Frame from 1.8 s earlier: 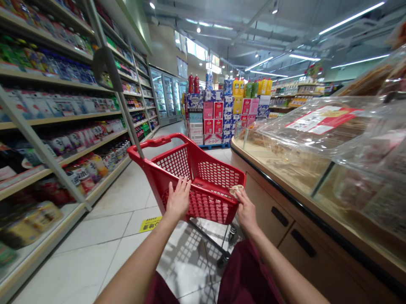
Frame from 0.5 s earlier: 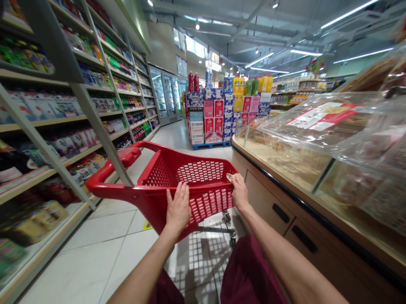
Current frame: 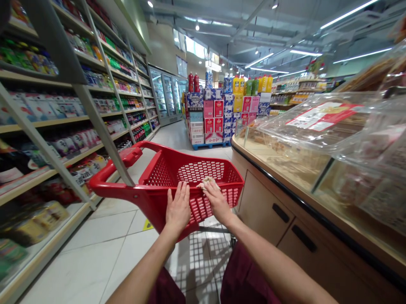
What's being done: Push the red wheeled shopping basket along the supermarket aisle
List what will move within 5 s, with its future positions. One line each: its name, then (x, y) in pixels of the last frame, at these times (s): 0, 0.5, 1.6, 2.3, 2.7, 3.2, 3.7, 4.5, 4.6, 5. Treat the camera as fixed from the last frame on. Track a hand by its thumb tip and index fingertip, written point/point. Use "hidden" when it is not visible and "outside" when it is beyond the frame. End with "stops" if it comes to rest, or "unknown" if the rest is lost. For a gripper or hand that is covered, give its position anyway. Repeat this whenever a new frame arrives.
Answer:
crumpled white cloth: (206, 182) (216, 180) (220, 180) (224, 178) (233, 180) (238, 181) (215, 188) (231, 181) stops
left hand: (186, 203)/(188, 186) (182, 202)/(182, 185) (183, 202)/(185, 185) (181, 203)/(184, 186) (179, 203)/(183, 186) (179, 203)/(182, 186) (180, 203)/(181, 186) (175, 203)/(177, 184) (173, 203)/(174, 183) (169, 203)/(171, 184)
right hand: (220, 193)/(210, 184) (218, 184)/(213, 180) (222, 184)/(214, 181) (227, 181)/(221, 176) (236, 184)/(230, 177) (239, 184)/(235, 176) (226, 189)/(217, 179) (231, 187)/(222, 179) unknown

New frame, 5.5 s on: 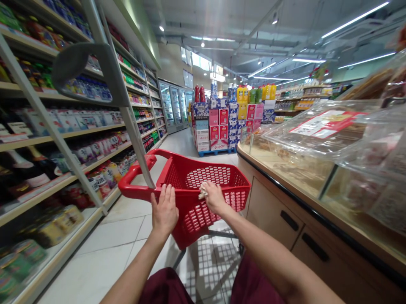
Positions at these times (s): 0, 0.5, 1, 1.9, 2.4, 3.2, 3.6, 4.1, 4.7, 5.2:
crumpled white cloth: (203, 193) (172, 192) (175, 191) (243, 187) (238, 188) (230, 191) (238, 191) (238, 191) (249, 190) (242, 191)
left hand: (172, 204)/(174, 186) (165, 203)/(169, 187) (159, 204)/(166, 188) (192, 205)/(195, 190) (193, 204)/(194, 190) (190, 208)/(196, 193) (189, 212)/(194, 194) (192, 215)/(194, 195) (193, 214)/(196, 196) (195, 214)/(197, 196)
right hand: (212, 192)/(206, 186) (181, 194)/(175, 185) (186, 197)/(179, 187) (238, 191)/(233, 187) unknown

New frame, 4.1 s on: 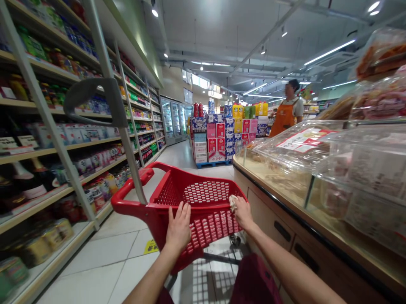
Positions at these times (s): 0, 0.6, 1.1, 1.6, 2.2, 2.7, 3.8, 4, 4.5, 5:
crumpled white cloth: (233, 203) (243, 202) (237, 203) (218, 205) (236, 203) (223, 203) (217, 204) (237, 200) (221, 204) (197, 203)
left hand: (187, 226)/(190, 207) (189, 225)/(192, 208) (191, 225)/(193, 207) (191, 225)/(193, 207) (190, 226)/(193, 208) (191, 226)/(194, 208) (194, 226)/(197, 207) (182, 223)/(186, 204) (182, 223)/(186, 204) (146, 211)/(144, 197)
right hand: (237, 208)/(231, 200) (240, 207)/(235, 200) (240, 206)/(234, 200) (229, 208)/(221, 202) (234, 204)/(230, 201) (234, 207)/(226, 201) (227, 207)/(221, 200) (232, 205)/(226, 198) (221, 204)/(216, 196) (201, 207)/(195, 196)

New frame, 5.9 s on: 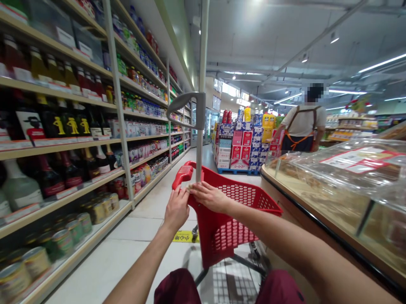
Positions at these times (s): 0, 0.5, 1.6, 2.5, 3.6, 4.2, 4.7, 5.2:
red wheeled shopping basket: (223, 204) (224, 205) (233, 203) (234, 201) (233, 199) (226, 195) stops
crumpled white cloth: (192, 188) (204, 196) (226, 197) (247, 200) (237, 183) (240, 186) (231, 183) (207, 179)
left hand: (185, 203)/(190, 189) (187, 201)/(192, 189) (201, 197)/(198, 194) (221, 188)/(219, 184) (230, 191)/(229, 184) (241, 187)/(239, 180) (226, 184)/(226, 177) (219, 180)/(219, 177)
right hand: (197, 190)/(186, 185) (207, 203)/(199, 195) (230, 200)/(224, 191) (250, 207)/(242, 195) (245, 190)/(239, 183) (248, 189)/(245, 176) stops

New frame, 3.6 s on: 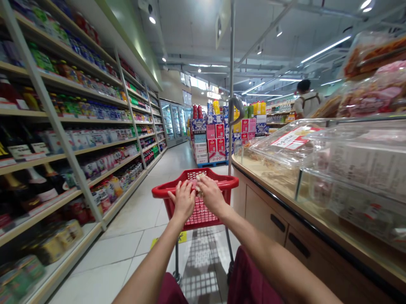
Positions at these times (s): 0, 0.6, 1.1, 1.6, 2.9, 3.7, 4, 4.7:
red wheeled shopping basket: (197, 197) (190, 195) (187, 196) (188, 196) (190, 195) stops
crumpled white cloth: (199, 181) (203, 183) (195, 182) (169, 183) (198, 182) (178, 182) stops
left hand: (193, 190)/(194, 183) (203, 184)/(202, 177) (189, 183)/(190, 177) (181, 181)/(183, 178) (195, 181)/(197, 178) (187, 181)/(188, 179) (189, 181)/(190, 179) (186, 182)/(187, 179)
right hand: (207, 186)/(201, 180) (210, 184)/(206, 172) (208, 183)/(205, 170) (208, 184)/(207, 171) (212, 183)/(211, 171) stops

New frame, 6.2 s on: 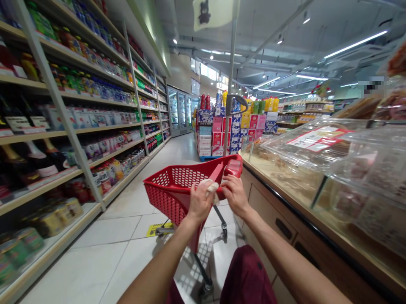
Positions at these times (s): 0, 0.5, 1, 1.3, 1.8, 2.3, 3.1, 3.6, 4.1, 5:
red wheeled shopping basket: (190, 193) (189, 194) (194, 192) (196, 192) (195, 189) (193, 192) (195, 189) (195, 189) (192, 182) (189, 187)
crumpled white cloth: (212, 189) (203, 192) (167, 201) (176, 200) (219, 192) (228, 212) (223, 202) (219, 210) (243, 159) (231, 174)
left hand: (213, 191)/(214, 183) (195, 196)/(198, 189) (170, 203)/(174, 195) (172, 205)/(175, 198) (215, 200)/(215, 185) (189, 203)/(188, 192) (217, 208)/(218, 202) (220, 213)/(221, 207) (180, 196)/(183, 186) (170, 198)/(175, 194)
right hand: (228, 183)/(222, 183) (234, 182)/(235, 184) (224, 188)/(221, 184) (230, 188)/(225, 183) (218, 194)/(216, 183) (225, 213)/(219, 211) (228, 197)/(228, 191) (226, 208)/(223, 204) (243, 166)/(239, 158) (234, 181)/(228, 174)

